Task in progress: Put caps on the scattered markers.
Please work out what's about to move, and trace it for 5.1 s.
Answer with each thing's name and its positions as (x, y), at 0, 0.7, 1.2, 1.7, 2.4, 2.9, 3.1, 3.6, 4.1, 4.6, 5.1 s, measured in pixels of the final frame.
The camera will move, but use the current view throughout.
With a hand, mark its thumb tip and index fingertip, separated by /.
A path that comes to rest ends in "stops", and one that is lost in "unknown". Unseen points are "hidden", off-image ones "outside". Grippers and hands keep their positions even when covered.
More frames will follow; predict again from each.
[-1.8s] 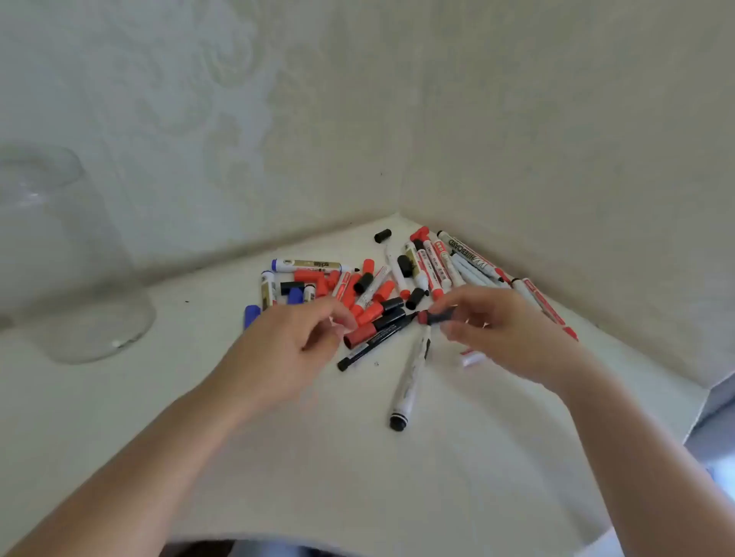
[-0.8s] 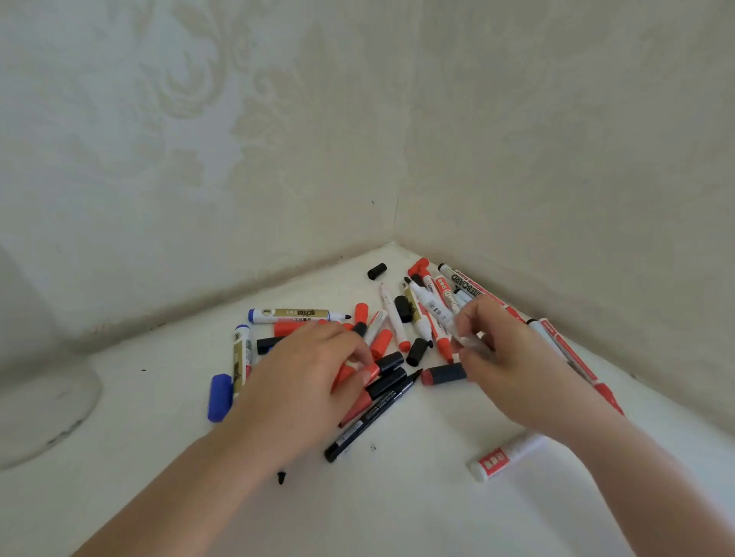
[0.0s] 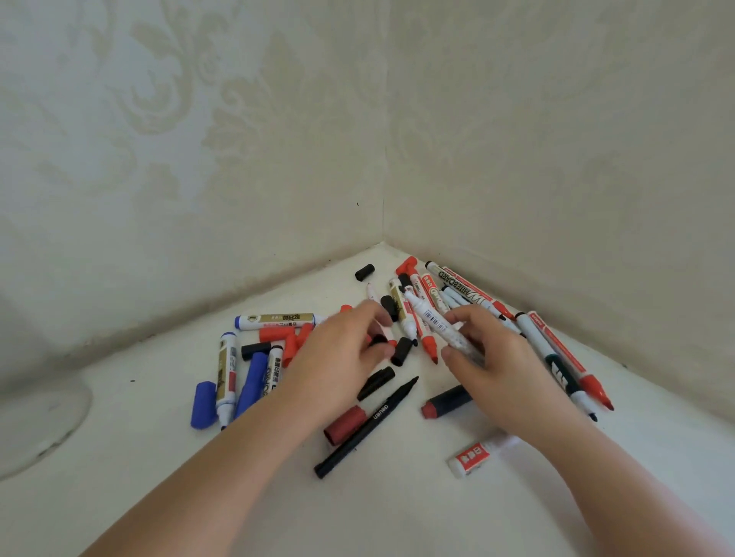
thick white marker with black end: (449, 333) (410, 368) (410, 364) (404, 372) (389, 399) (395, 415) (368, 455) (343, 484) (327, 438) (351, 423) (351, 423)
wide black cap: (379, 340) (314, 365) (300, 362) (300, 379) (329, 402) (334, 413) (294, 461) (228, 452) stops
thin black pen: (366, 428) (366, 428) (366, 428) (366, 428) (366, 428) (366, 428) (366, 428) (355, 427) (373, 401) (472, 320) (467, 323)
slim black cap with clip: (376, 384) (376, 384) (376, 384) (376, 384) (376, 384) (376, 384) (376, 384) (376, 384) (376, 384) (377, 378) (366, 363)
left hand: (396, 336)/(394, 318) (320, 378)/(319, 343) (325, 362)/(324, 330) (338, 398)/(323, 366) (348, 398)/(326, 420) (348, 410)/(325, 428) (306, 384)/(315, 410) (348, 493)/(332, 445) (335, 452)/(301, 438) (370, 382)/(368, 383) (352, 368)/(346, 364)
right hand: (438, 342)/(436, 327) (400, 380)/(377, 357) (406, 378)/(384, 356) (401, 389)/(390, 369) (386, 409)/(366, 395) (377, 427)/(358, 417) (353, 479)/(350, 467) (373, 417)/(369, 406) (403, 379)/(399, 378) (449, 326)/(447, 322) (441, 329)/(440, 324)

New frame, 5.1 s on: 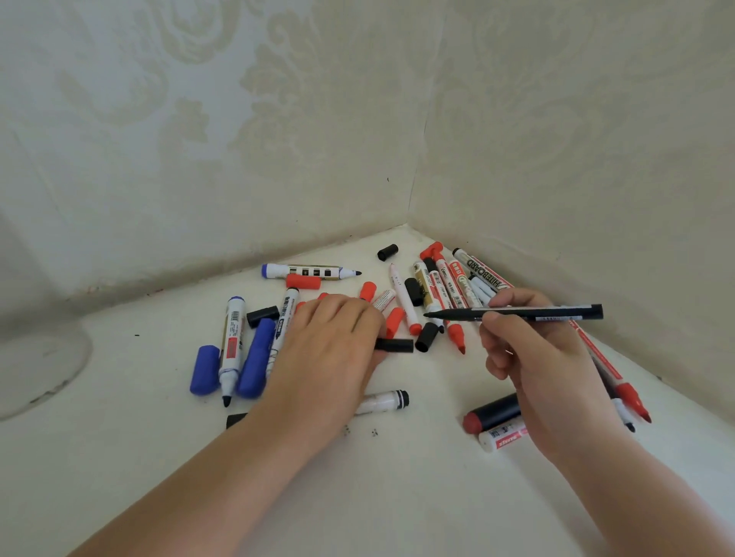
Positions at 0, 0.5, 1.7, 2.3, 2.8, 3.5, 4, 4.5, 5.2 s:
thick white marker with black end: (374, 404) (374, 404) (374, 404) (374, 404) (365, 427) (340, 519) stops
thin black pen: (517, 312) (510, 320) (467, 341) (367, 415) (361, 411) (343, 436) stops
slim black cap with clip: (394, 345) (372, 337) (377, 349) hidden hidden hidden hidden hidden hidden
dark grey marker with red end: (496, 412) (496, 412) (496, 412) (496, 412) (496, 412) (425, 393) (418, 403) (427, 394) (471, 329)
dark red cap: hidden hidden hidden hidden hidden (358, 384) (349, 383) (380, 412) (341, 341)
left hand: (379, 347)/(372, 343) (381, 353)/(393, 335) (394, 355)/(389, 368) (384, 437)/(362, 387) (392, 450)/(389, 394) (372, 381)/(366, 381) (377, 385)/(373, 359) (407, 419)/(401, 401) (365, 359)/(369, 343)
right hand: (482, 317)/(485, 310) (500, 312)/(495, 324) (450, 347)/(413, 337) (393, 417)/(378, 400) (511, 325)/(500, 327) (406, 416)/(393, 368) (383, 445)/(392, 393) (400, 418)/(399, 393) (542, 290)/(518, 296)

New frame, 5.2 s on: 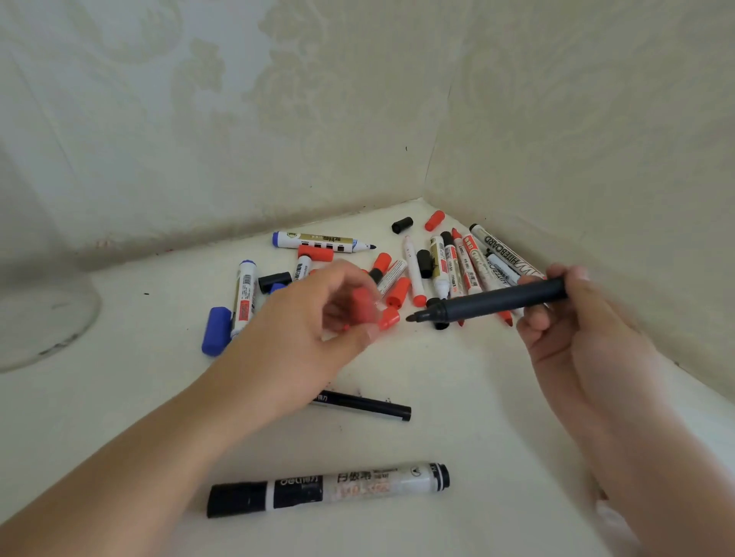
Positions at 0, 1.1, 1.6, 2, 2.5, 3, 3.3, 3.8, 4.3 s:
dark grey marker with red end: (494, 302) (467, 301) (471, 301) (444, 306) (444, 323) (407, 362) (407, 372) (418, 372) (406, 371)
dark red cap: (363, 306) (362, 312) (363, 317) (353, 300) (338, 331) (325, 360) (322, 374) (328, 376) (333, 378)
white marker with red tip: (580, 379) (580, 379) (580, 379) (580, 379) (580, 379) (580, 379) (618, 433) (523, 402) (490, 340)
left hand: (384, 327)/(390, 309) (396, 320)/(410, 301) (401, 334)/(400, 310) (388, 298)/(380, 311) (376, 327)/(367, 342) (365, 376)/(347, 364) (389, 382)/(370, 364) (420, 364)/(408, 362) (387, 326)/(386, 304)
right hand: (571, 266)/(546, 270) (530, 274)/(512, 276) (532, 282)/(513, 278) (469, 321)/(457, 302) (466, 333)/(449, 316) (463, 342)/(460, 332) (560, 355)/(587, 369) (469, 381)/(480, 366) (486, 357)/(469, 329)

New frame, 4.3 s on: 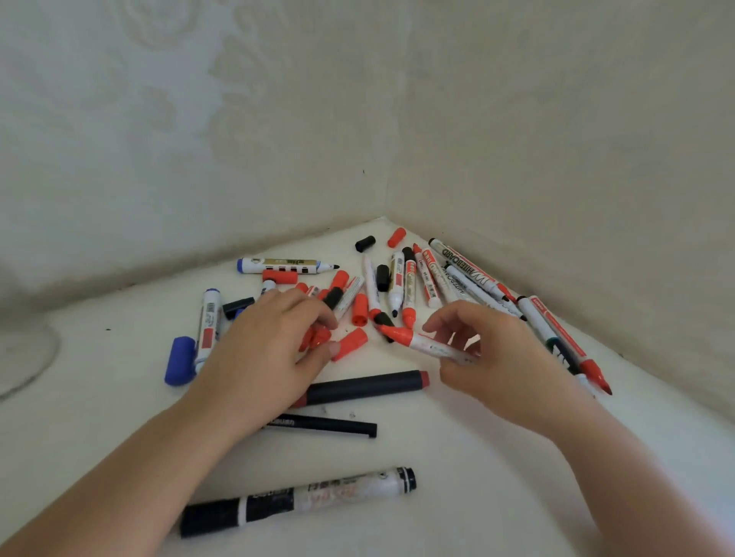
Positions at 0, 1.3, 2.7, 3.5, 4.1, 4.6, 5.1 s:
white marker with red tip: (436, 347) (398, 350) (366, 363) stops
bright red cap: (348, 343) (352, 349) (334, 369) stops
white and gold marker with blue end: (208, 328) (208, 328) (208, 328) (249, 261) (339, 291) (335, 312) (319, 331)
blue cap: (180, 361) (180, 361) (169, 368) (171, 312) (237, 321) (241, 315) (246, 328)
left hand: (345, 341)/(345, 320) (358, 355)/(359, 342) (200, 338)/(159, 346) (206, 323)/(201, 303) (286, 341)/(267, 304) (298, 322)/(310, 304) (315, 341)/(316, 318)
right hand: (441, 363)/(421, 339) (402, 353)/(378, 328) (246, 313)/(245, 319) (246, 222)/(257, 262) (340, 292)/(337, 293) (331, 338)/(322, 313) (308, 336)/(302, 328)

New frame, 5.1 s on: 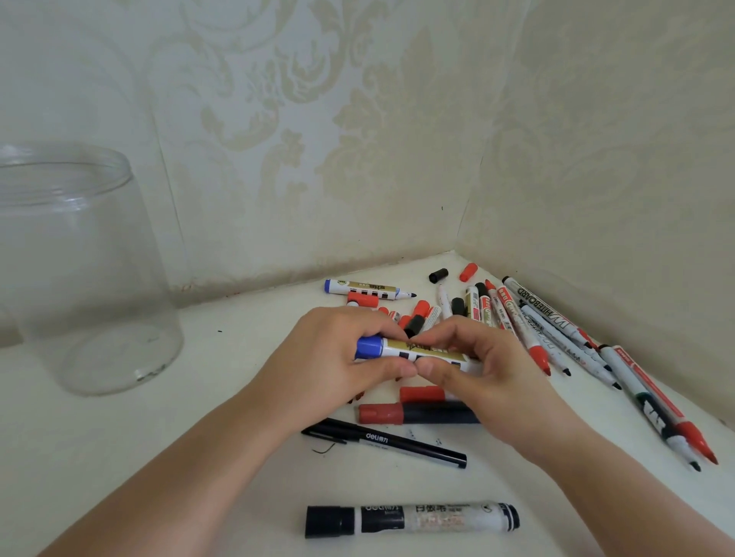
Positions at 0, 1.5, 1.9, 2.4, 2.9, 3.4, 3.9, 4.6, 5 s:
white and gold marker with blue end: (431, 357) (280, 307) hidden hidden hidden (284, 329) stops
blue cap: (369, 347) (276, 413) (272, 392) stops
white and gold marker with blue end: (370, 289) (370, 289) (370, 289) (364, 290) (478, 292) (476, 323) (479, 332) (487, 343) (457, 331)
blue cap: (332, 382) (332, 382) (313, 316) (305, 302) (356, 321) (369, 340) (383, 332) (412, 355) (393, 365)
left hand: (420, 366)/(418, 344) (365, 366)/(310, 372) (322, 303)/(309, 315) (320, 309)/(313, 294) (376, 329)/(373, 310) (389, 357)/(386, 333) (406, 344)/(405, 326) (438, 360)/(415, 367) (432, 361)/(423, 359)
right hand: (410, 361)/(407, 352) (420, 354)/(414, 350) (432, 305)/(422, 301) (388, 275)/(380, 274) (447, 297)/(446, 301) (438, 344)/(433, 323) (468, 309)/(437, 325) (463, 317)/(444, 340) (443, 310)/(416, 351)

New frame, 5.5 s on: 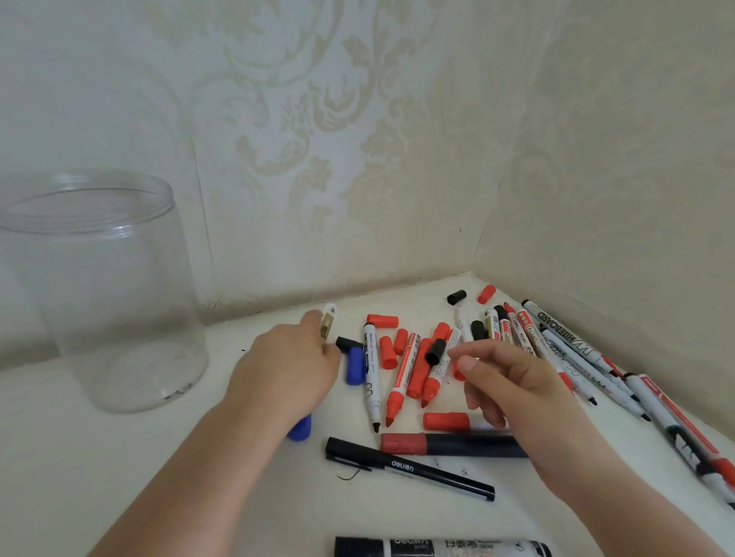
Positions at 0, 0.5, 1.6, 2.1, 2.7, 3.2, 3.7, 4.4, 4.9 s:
blue cap: (355, 365) (358, 365) (350, 330) (417, 360) (386, 345) (343, 370) (345, 366) (340, 377) (340, 377)
short red cap: (387, 353) (387, 353) (387, 353) (387, 353) (387, 353) (387, 353) (387, 353) (385, 336) (336, 319)
left hand: (322, 328)/(323, 311) (354, 341)/(350, 334) (355, 333)/(364, 328) (437, 373)/(436, 346) (397, 357)/(399, 340) (353, 381)/(364, 361) (362, 352)/(365, 334) (298, 315)/(316, 305) (347, 317)/(350, 304)
right hand: (459, 357)/(444, 360) (460, 355)/(445, 359) (439, 386)/(430, 395) (487, 368)/(477, 373) (508, 393)/(486, 393) (498, 388)/(483, 388) (459, 370)/(445, 370) (391, 330)/(382, 325) (351, 338)/(385, 349)

